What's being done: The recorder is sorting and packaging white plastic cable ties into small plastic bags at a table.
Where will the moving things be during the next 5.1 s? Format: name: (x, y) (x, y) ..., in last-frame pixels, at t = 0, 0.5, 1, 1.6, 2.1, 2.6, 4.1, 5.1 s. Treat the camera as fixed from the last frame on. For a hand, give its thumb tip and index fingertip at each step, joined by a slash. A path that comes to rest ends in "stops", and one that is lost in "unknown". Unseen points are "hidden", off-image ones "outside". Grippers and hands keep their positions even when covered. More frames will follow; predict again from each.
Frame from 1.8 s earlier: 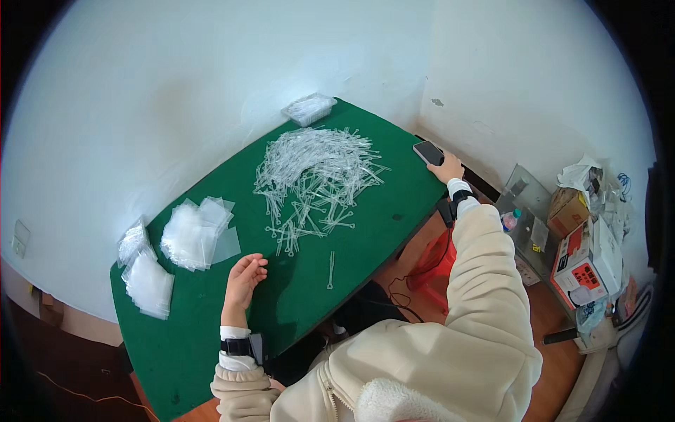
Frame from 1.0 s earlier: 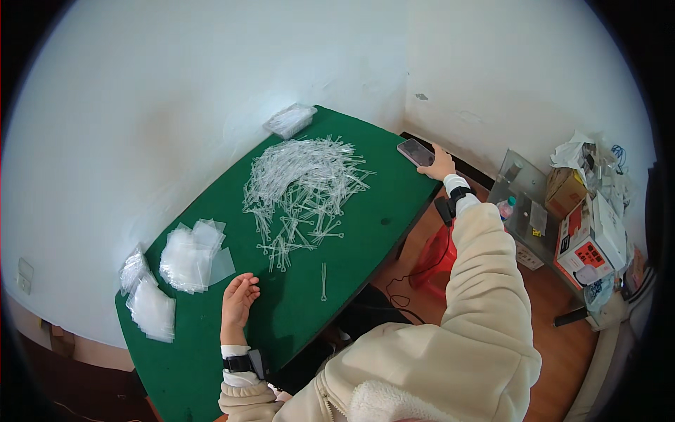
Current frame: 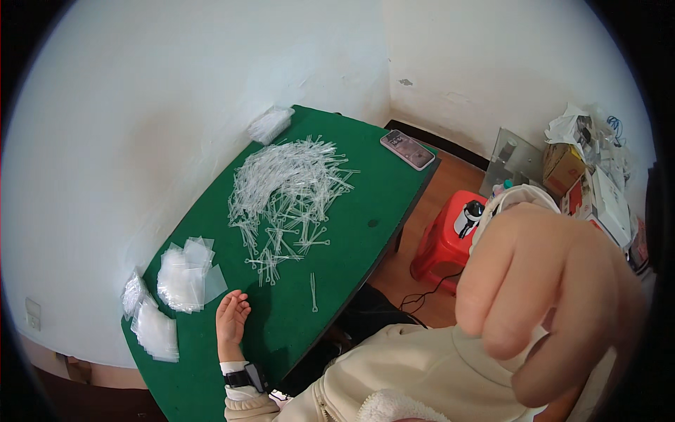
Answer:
bunch of clear plastic ties: (313, 292) (313, 292) (313, 292) (308, 289) (294, 286) (229, 291) (217, 297) (237, 294)
left hand: (232, 298)/(237, 293) (237, 294)/(243, 288) (245, 292)/(249, 286) (317, 285)/(307, 283) (302, 282)/(297, 283) (234, 286)/(239, 283) (224, 288)/(233, 282) (244, 285)/(257, 278)
right hand: (559, 409)/(542, 394) outside outside outside (524, 381)/(517, 352) (238, 269)/(233, 265) (265, 254)/(268, 250) (244, 275)/(242, 275)

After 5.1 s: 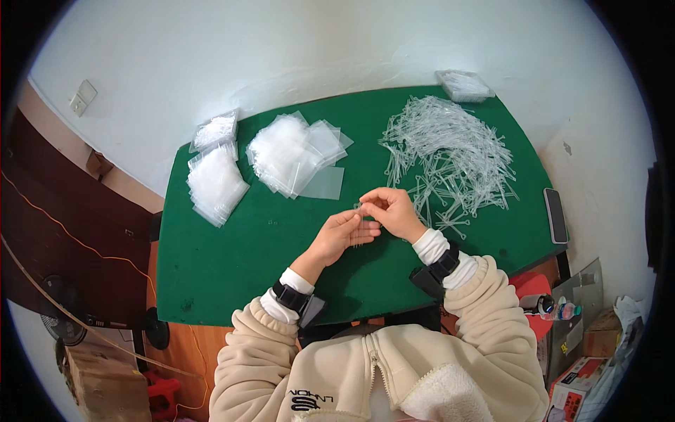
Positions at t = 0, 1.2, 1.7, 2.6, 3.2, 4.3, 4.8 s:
bunch of clear plastic ties: (358, 224) (335, 209) (329, 207) (362, 222) (348, 208) (350, 211) (358, 216)
left hand: (356, 213)/(372, 215) (335, 203)/(347, 200) (334, 202)/(344, 199) (363, 218)/(376, 219) (349, 206)/(359, 205) (352, 206)/(363, 206) (359, 212)/(373, 211)
right hand: (366, 205)/(363, 203) (405, 202)/(402, 201) (384, 217)/(386, 213) (372, 208)/(373, 204) (394, 210)/(397, 208) (379, 208)/(380, 206) (373, 204)/(370, 198)

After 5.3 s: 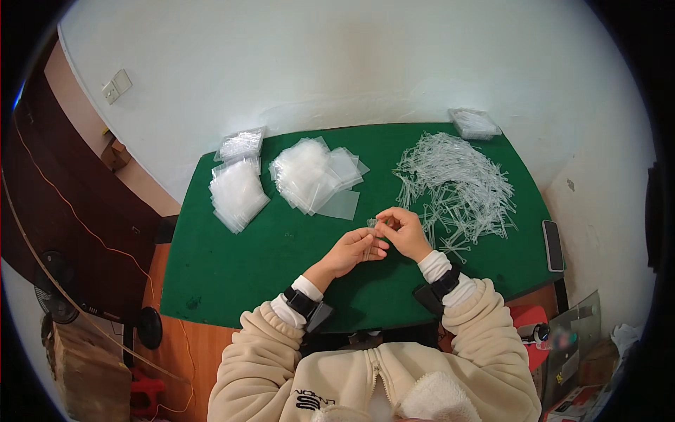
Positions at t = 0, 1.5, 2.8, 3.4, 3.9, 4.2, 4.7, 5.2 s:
bunch of clear plastic ties: (369, 238) (360, 227) (358, 226) (355, 225) (353, 224) (351, 223) (359, 234) (353, 230)
clear plastic tie with loop: hidden hidden hidden hidden hidden (383, 219) (380, 279) (381, 282)
left hand: (370, 234)/(383, 235) (360, 227)/(368, 230) (362, 227)/(371, 227) unknown
right hand: (380, 224)/(380, 220) (386, 223)/(384, 221) (400, 211)/(404, 206) (408, 215)/(410, 209) (404, 215)/(402, 215) (388, 228)/(386, 227) (387, 234)/(384, 234) (391, 261)/(388, 259)

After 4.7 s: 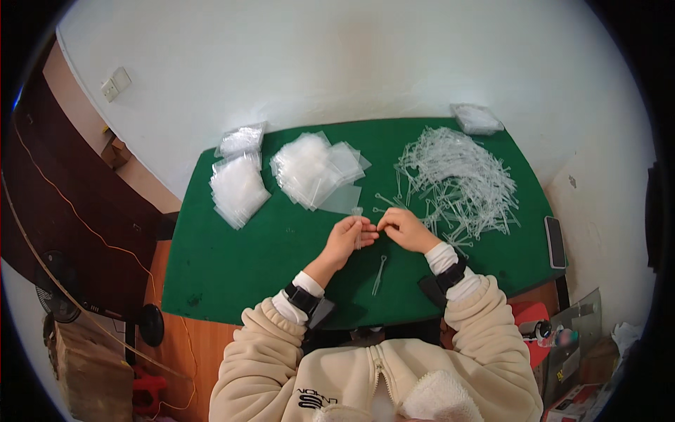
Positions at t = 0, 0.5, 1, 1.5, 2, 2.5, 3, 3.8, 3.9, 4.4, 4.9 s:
bunch of clear plastic ties: (358, 228) (351, 224) (363, 238) (372, 232) (362, 222) (354, 219) (356, 221) (360, 218) (358, 217) (357, 217) (371, 230)
clear plastic tie with loop: (380, 274) (381, 277) (371, 243) hidden hidden hidden hidden hidden hidden hidden hidden
left hand: (359, 220)/(369, 223) (351, 215)/(360, 215) (367, 231)/(375, 235) (372, 234)/(380, 238) (363, 224)/(371, 227) (356, 218)/(363, 222) (356, 220)/(365, 221) (354, 216)/(365, 213) (356, 216)/(367, 213) (361, 221)/(369, 220) (372, 230)/(379, 233)
right hand: (386, 228)/(383, 228) (391, 256)/(388, 254) (384, 243)/(382, 239) (382, 224)/(382, 222) (396, 206)/(401, 202) (402, 210)/(402, 211) (401, 206)/(402, 208) (370, 227)/(370, 232) (368, 229)/(367, 234) (379, 225)/(373, 223) (375, 225)/(376, 223)

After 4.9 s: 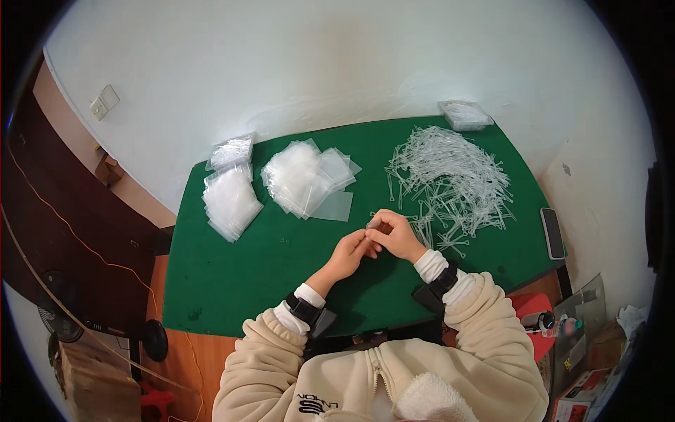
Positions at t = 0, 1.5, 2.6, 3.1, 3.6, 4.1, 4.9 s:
bunch of clear plastic ties: (367, 236) (365, 229) (366, 235) (365, 234) (356, 226) (344, 227) (346, 226)
clear plastic tie with loop: (374, 214) (374, 214) (374, 214) (374, 214) (374, 214) (386, 223) (389, 212)
left hand: (368, 236)/(376, 239) (363, 231)/(376, 230) (372, 241)/(378, 236) (371, 243)/(372, 241) (362, 231)/(369, 233) (344, 220)/(351, 226) (347, 222)/(354, 225)
right hand: (371, 231)/(372, 229) (372, 225)/(368, 224) (371, 235)/(367, 229) (370, 237)/(361, 228) (380, 219)/(378, 209) (390, 222)/(392, 219) (389, 212)/(389, 209)

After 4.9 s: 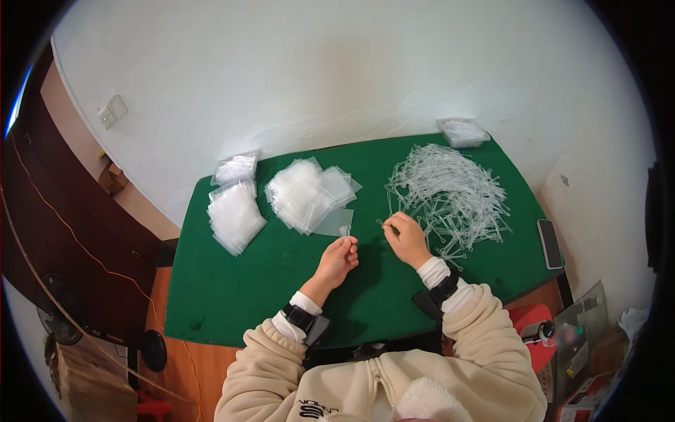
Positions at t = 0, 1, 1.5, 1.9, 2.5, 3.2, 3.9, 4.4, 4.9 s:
bunch of clear plastic ties: (347, 242) (369, 250) (370, 252) (369, 255) (371, 259) (352, 244) (358, 248) (353, 244) (352, 244)
clear plastic tie with loop: (388, 228) (371, 246) hidden hidden hidden hidden hidden hidden hidden
left hand: (348, 238)/(354, 241) (368, 253)/(377, 255) (372, 257)/(381, 257) (371, 260)/(379, 259) (374, 262)/(381, 264) (354, 241)/(361, 242) (356, 242)/(367, 245) (348, 238)/(360, 237) (348, 238)/(359, 238)
right hand: (388, 228)/(388, 225) (376, 239)/(375, 239) (374, 245)/(372, 243) (372, 250)/(369, 249) (390, 235)/(390, 230) (385, 232)/(385, 232) (375, 248)/(377, 246) (368, 253)/(365, 249) (366, 260)/(360, 248)

